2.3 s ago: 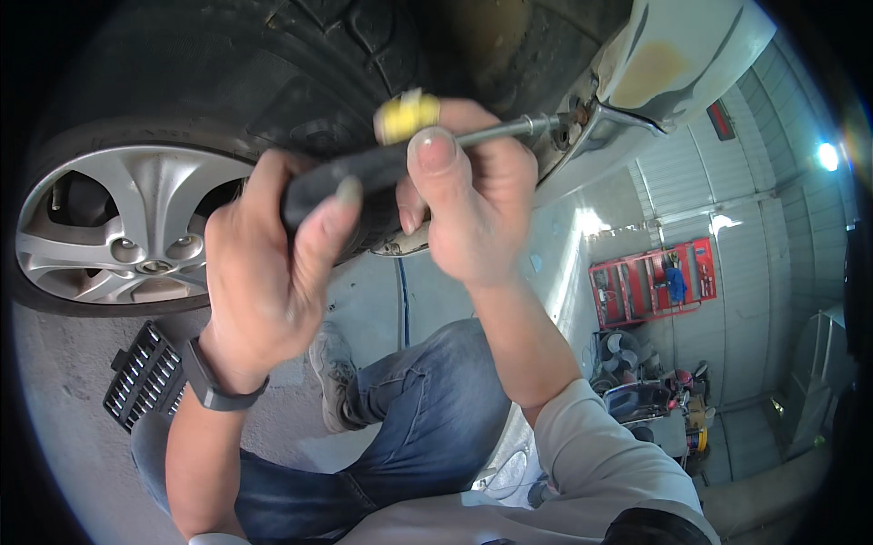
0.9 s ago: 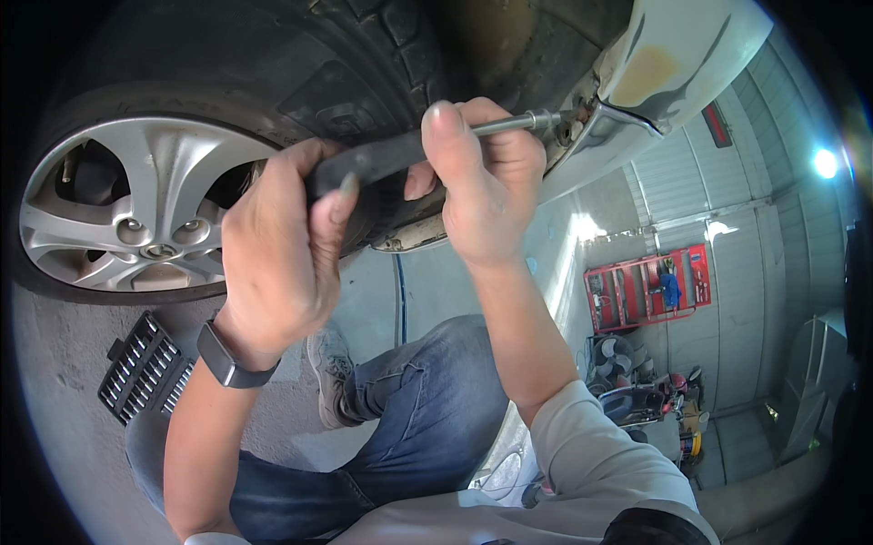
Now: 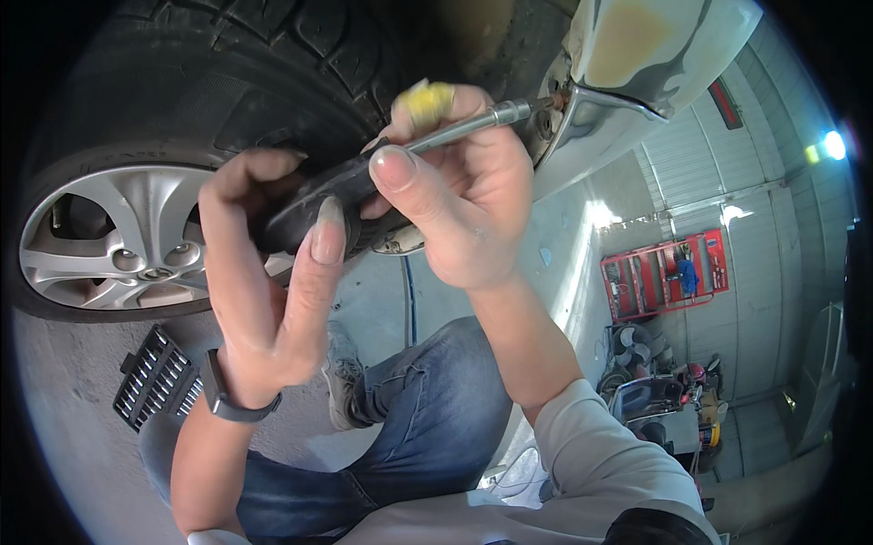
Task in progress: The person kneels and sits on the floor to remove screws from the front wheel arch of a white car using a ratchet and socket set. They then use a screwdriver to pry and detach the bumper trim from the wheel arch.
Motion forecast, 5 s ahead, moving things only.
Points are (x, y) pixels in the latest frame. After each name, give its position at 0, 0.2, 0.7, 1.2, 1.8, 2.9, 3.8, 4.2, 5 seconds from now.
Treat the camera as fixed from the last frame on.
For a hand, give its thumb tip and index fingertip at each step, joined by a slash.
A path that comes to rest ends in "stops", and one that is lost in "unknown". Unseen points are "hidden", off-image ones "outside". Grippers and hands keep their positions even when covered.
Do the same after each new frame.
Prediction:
black-handled socket screwdriver: (382, 158) (391, 162) (392, 168) (403, 184) hidden (368, 337) (687, 213) (674, 191) (643, 147)
white front bumper: (593, 136) (593, 136) (593, 136) (593, 136) (593, 136) hidden (624, 150) (629, 171) (621, 226)
left hand: (322, 207)/(300, 170) (304, 205)/(300, 179) (337, 198)/(290, 161) (366, 197)/(342, 180) (526, 135)/(507, 107) (151, 393)/(148, 390) (552, 194)/(513, 106) (568, 143)/(506, 114) (543, 219)/(530, 140)
right hand: (372, 178)/(397, 114) (370, 187)/(407, 83) (441, 150)/(416, 57) (478, 141)/(442, 99) (419, 183)/(437, 170) (363, 355)/(364, 331) (715, 159)/(676, 165) (705, 34)/(708, 40) (632, 127)/(641, 112)

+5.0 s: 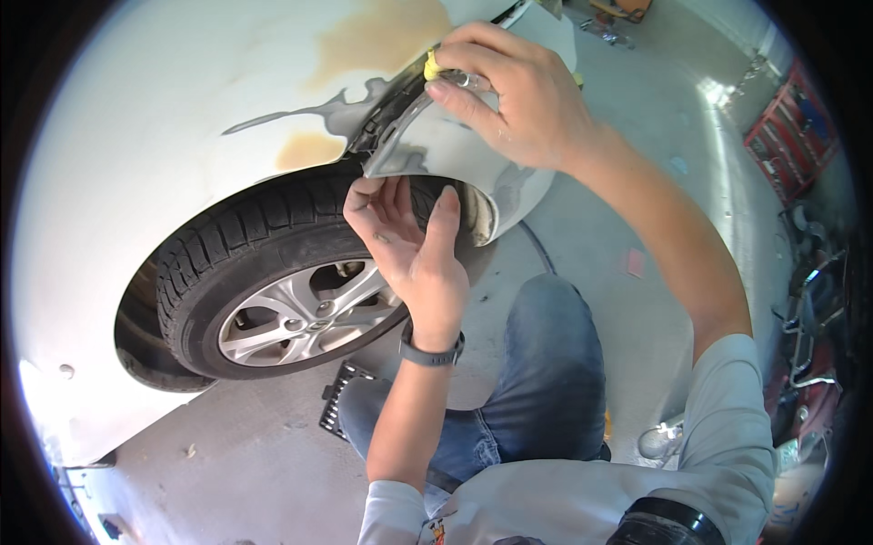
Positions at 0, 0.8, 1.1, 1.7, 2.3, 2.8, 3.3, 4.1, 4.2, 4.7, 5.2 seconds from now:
black-handled socket screwdriver: (471, 83) (479, 108) (473, 105) (467, 110) (451, 114) (464, 119) (460, 116) (463, 111) (466, 110) (474, 109) (466, 117)
white front bumper: (484, 163) (595, 103) (596, 108) (598, 111) (588, 105) (598, 111) stops
left hand: (447, 198)/(388, 172) (319, 177)/(298, 170) (312, 167)/(303, 160) (305, 174)/(299, 156) (304, 203)/(322, 157) (329, 191)/(332, 151) (323, 204)/(327, 154) (323, 157)/(321, 153) (325, 152)/(321, 154) (316, 194)/(310, 150) (334, 152)/(330, 132)
right hand: (435, 92)/(441, 65) (481, 118)/(480, 83) (472, 112)/(472, 84) (476, 123)/(466, 86) (451, 123)/(457, 84) (461, 129)/(471, 93) (453, 129)/(463, 91) (447, 124)/(459, 83) (456, 123)/(463, 82) (457, 119)/(469, 87) (461, 118)/(455, 91)

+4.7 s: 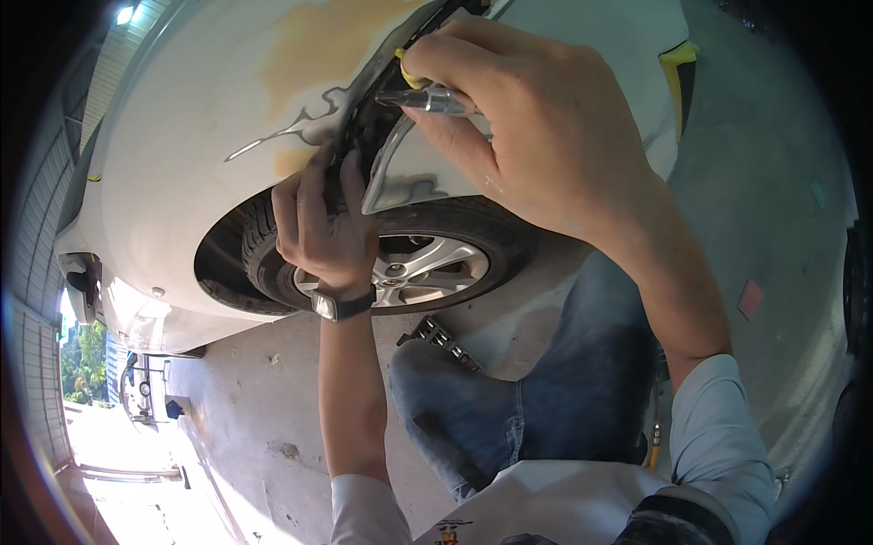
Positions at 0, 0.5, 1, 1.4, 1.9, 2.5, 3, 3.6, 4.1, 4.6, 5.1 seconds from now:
black-handled socket screwdriver: (445, 101) (439, 111) (432, 109) (432, 111) (441, 97) (444, 106) (449, 102) (452, 107) (455, 120) (477, 122) (492, 108)
white front bumper: (634, 84) (638, 86) (636, 93) (636, 94) (448, 169) (436, 167) (429, 171) (430, 170) (429, 165) (430, 158) (450, 156)
left hand: (342, 182)/(323, 147) (351, 145)/(336, 130) (355, 186)/(329, 161) (343, 168)/(327, 157) (353, 193)/(321, 169) (330, 157)/(314, 163) (334, 148)/(316, 156) (370, 218)/(319, 188) (309, 189)/(321, 149) (406, 197)/(345, 155) (424, 216)/(362, 154)
right hand: (428, 115)/(425, 77) (430, 114)/(421, 82) (435, 125)/(423, 82) (451, 132)/(437, 86) (449, 117)/(443, 69) (456, 123)/(444, 76) (460, 134)/(449, 82) (451, 124)/(433, 76) (468, 120)/(441, 75) (465, 119)/(426, 78) (441, 102)/(433, 75)

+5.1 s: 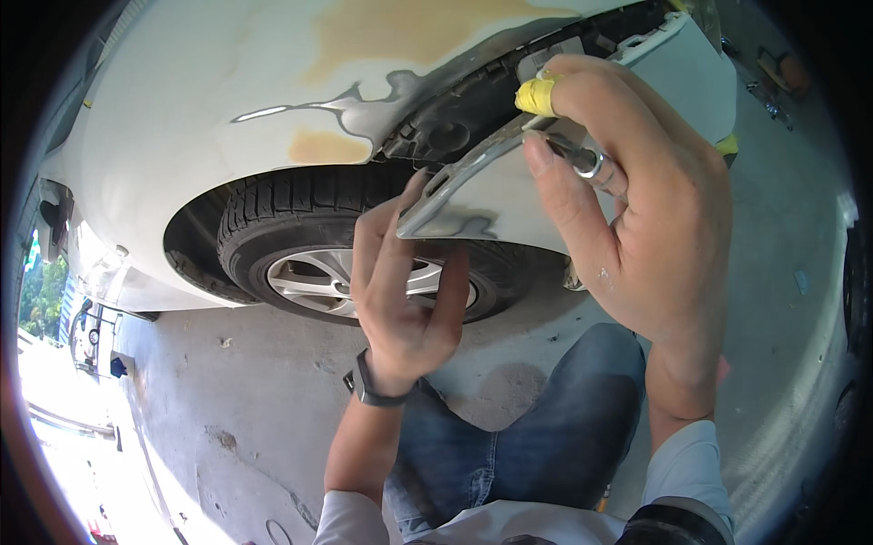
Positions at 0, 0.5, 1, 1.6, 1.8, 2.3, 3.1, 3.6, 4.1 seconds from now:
black-handled socket screwdriver: (595, 166) (508, 190) (404, 226) (450, 179) (451, 176) (431, 202) (426, 195) (462, 176) (451, 206)
white front bumper: (511, 198) (609, 180) (636, 195) (610, 195) (614, 198) (610, 188) (629, 189) (643, 205) (642, 196)
left hand: (447, 250)/(398, 161) (523, 359)/(411, 218) (590, 396)/(407, 231) (562, 374)/(418, 248) (547, 374)/(422, 258) (513, 382)/(448, 289) (569, 389)/(454, 255) (608, 409)/(432, 240) (587, 410)/(445, 227)
right hand: (536, 136)/(541, 102) (546, 392)/(509, 357) (556, 452)/(401, 251) (594, 414)/(390, 249) (587, 410)/(381, 238) (566, 422)/(383, 237) (563, 445)/(394, 242) (609, 450)/(394, 235) (580, 470)/(407, 235)

